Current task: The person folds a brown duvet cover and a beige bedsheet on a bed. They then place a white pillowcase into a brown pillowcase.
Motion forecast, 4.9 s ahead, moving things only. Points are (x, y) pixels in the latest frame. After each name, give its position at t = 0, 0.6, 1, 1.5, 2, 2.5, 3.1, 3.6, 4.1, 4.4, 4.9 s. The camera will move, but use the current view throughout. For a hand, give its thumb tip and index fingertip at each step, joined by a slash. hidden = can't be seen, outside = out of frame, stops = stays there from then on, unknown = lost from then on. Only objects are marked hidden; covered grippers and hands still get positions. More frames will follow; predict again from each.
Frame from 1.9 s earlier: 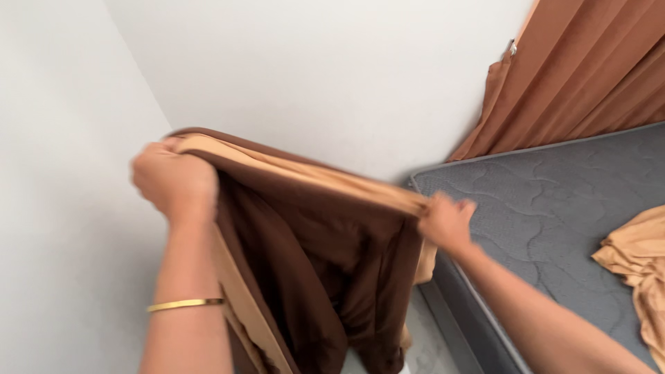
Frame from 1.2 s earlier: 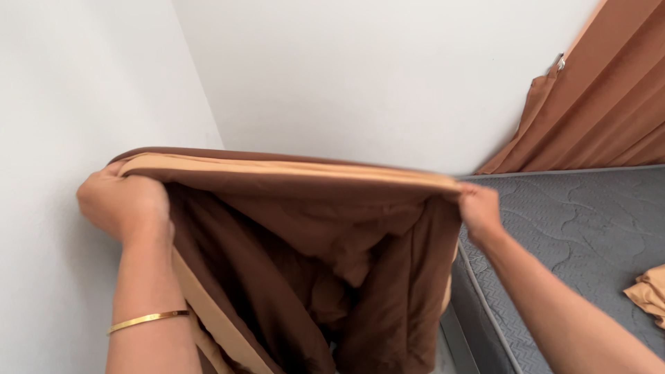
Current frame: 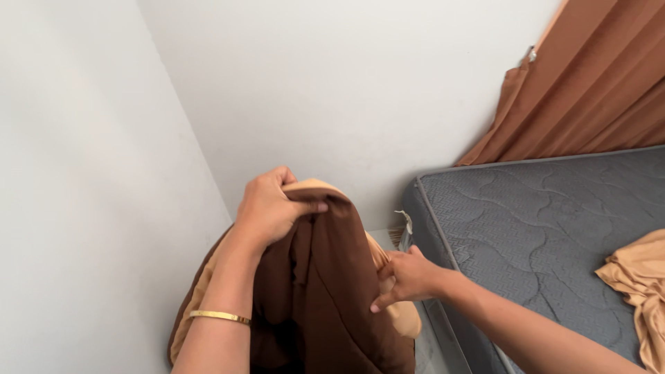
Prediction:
brown and beige duvet: (306, 286) (322, 251) (302, 265) (349, 262) (352, 266) (303, 262) (333, 245) (339, 254) (336, 278) (329, 271) (357, 259)
left hand: (324, 207)/(291, 201) (299, 136)/(260, 134) (292, 155)/(256, 151) (253, 188)/(226, 181) (247, 183)/(245, 182) (247, 148)/(250, 136) (226, 136)/(224, 131) (237, 146)/(235, 141) (310, 172)/(314, 168) (332, 210)/(314, 187) (302, 269)/(286, 250)
right hand: (379, 311)/(386, 290) (405, 229)/(399, 226) (360, 316)/(366, 297) (468, 192)/(462, 194) (460, 207)/(458, 209) (338, 343)/(340, 312) (427, 228)/(437, 221) (449, 229)/(474, 206) (331, 247)/(345, 187) (383, 176)/(363, 166) (440, 158)/(425, 152)

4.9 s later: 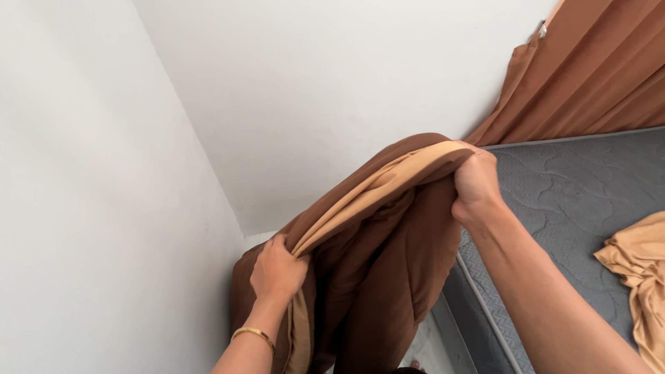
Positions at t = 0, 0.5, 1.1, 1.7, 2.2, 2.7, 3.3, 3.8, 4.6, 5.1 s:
brown and beige duvet: (359, 249) (353, 254) (342, 256) (362, 238) (387, 164) (360, 209) (348, 216) (327, 220) (320, 221) (311, 227)
left hand: (302, 258)/(285, 238) (243, 164)/(250, 150) (308, 123)/(321, 120) (355, 112)/(364, 112) outside (302, 45)/(318, 24) (294, 63)/(311, 44) (273, 71)/(289, 61) (252, 81)/(269, 64) (219, 91)/(233, 75)
right hand: (448, 148)/(432, 141) (445, 220)/(444, 210) (410, 263)/(384, 238) (339, 256)/(374, 262) (463, 136)/(487, 122) (413, 242)/(425, 237) (348, 289)/(356, 280) (351, 287)/(359, 273) (380, 273)/(382, 252) (389, 255)/(390, 250)

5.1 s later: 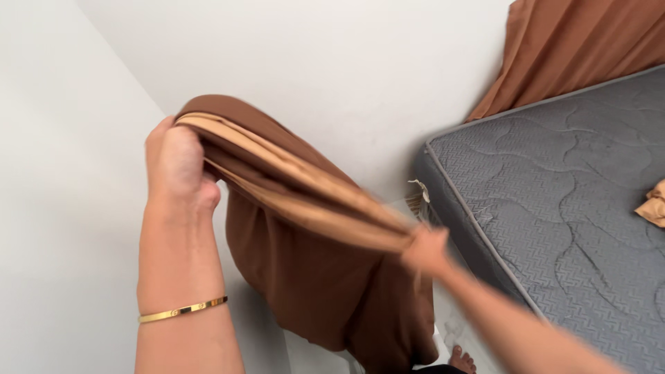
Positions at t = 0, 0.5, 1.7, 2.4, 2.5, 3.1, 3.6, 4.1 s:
brown and beige duvet: (322, 234) (339, 217) (338, 272) (321, 244) (319, 247) (324, 250) (331, 247) (320, 257)
left hand: (200, 120)/(212, 100) (174, 71)/(183, 47) (362, 236)/(366, 219) (325, 187)/(344, 172) (324, 187)/(345, 169) (323, 187)/(348, 168) (322, 179)/(348, 160) (327, 195)/(353, 181)
right hand: (409, 246)/(410, 240) (436, 229)/(447, 217) (400, 238)/(391, 226) (400, 348)/(397, 294) (394, 334)/(400, 282) (382, 302)/(389, 274) (472, 309)/(486, 297) (400, 226)/(386, 185)

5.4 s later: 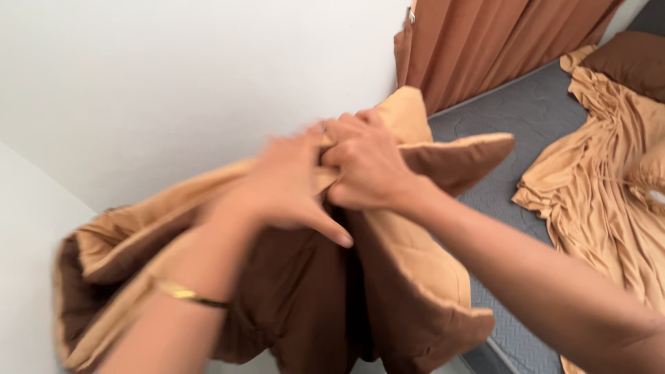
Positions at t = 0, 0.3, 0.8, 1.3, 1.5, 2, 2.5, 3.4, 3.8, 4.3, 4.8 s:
brown and beige duvet: (301, 255) (331, 246) (320, 253) (332, 248) (338, 243) (355, 253) (343, 235) (333, 242) (349, 250) (377, 221) (365, 237)
left hand: (336, 232)/(310, 125) (342, 198)/(331, 180) (336, 188)/(344, 161) (342, 182)/(350, 155) (330, 192)/(335, 159) (378, 214)/(359, 179) (351, 176)/(339, 158) (313, 219)/(321, 181) (313, 225)/(302, 206) (302, 150)/(294, 150) (336, 158)/(348, 174)
right hand: (340, 179)/(336, 171) (353, 215)/(349, 181) (412, 208)/(395, 196) (363, 256)/(374, 214) (402, 199)/(404, 189) (392, 208)/(381, 184) (454, 312)/(434, 261) (415, 197)/(403, 216) (437, 166)/(420, 169) (466, 125)/(445, 118) (382, 134)/(368, 129)

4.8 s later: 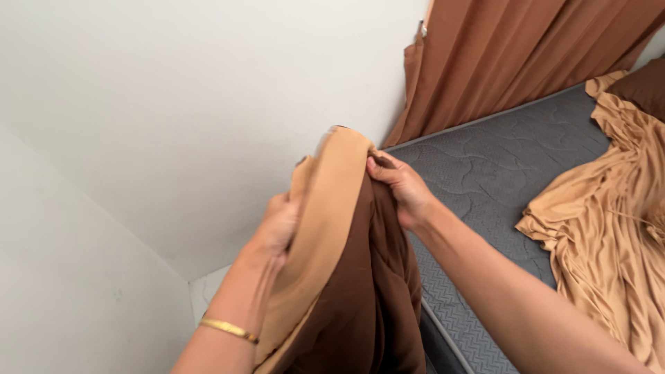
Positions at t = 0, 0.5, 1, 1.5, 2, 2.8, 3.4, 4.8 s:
brown and beige duvet: (338, 265) (342, 267) (338, 266) (362, 287) (361, 272) (346, 283) (328, 281) (242, 310)
left hand: (313, 180)/(328, 196) (318, 191)/(325, 198) (327, 192)/(325, 186) (354, 233)/(360, 245) (365, 215)/(359, 204) (344, 201)/(349, 209) (333, 207)/(326, 196) (182, 239)/(210, 207)
right hand: (366, 159)/(354, 151) (353, 174)/(368, 170) (370, 165)/(369, 174) (424, 190)/(410, 203) (406, 221)/(395, 216) (378, 228)/(361, 207) (359, 206)/(353, 188) (222, 282)/(211, 195)

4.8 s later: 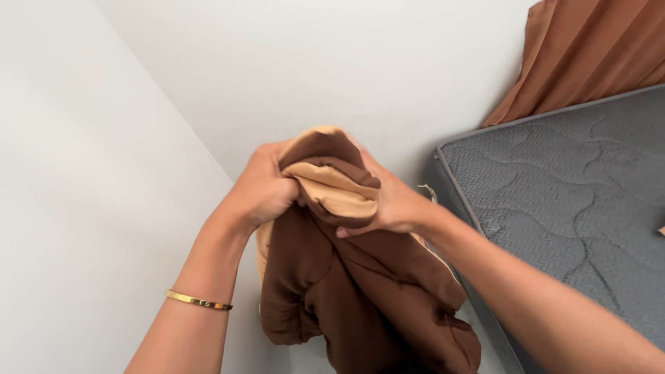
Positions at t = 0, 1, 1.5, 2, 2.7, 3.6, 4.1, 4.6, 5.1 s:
brown and beige duvet: (348, 260) (577, 302) outside outside outside outside outside outside outside
left hand: (305, 186)/(330, 161) (509, 290)/(517, 254) outside/(587, 367) outside outside outside outside (610, 370)/(607, 372) (590, 255)/(593, 269)
right hand: (334, 231)/(328, 152) outside unknown

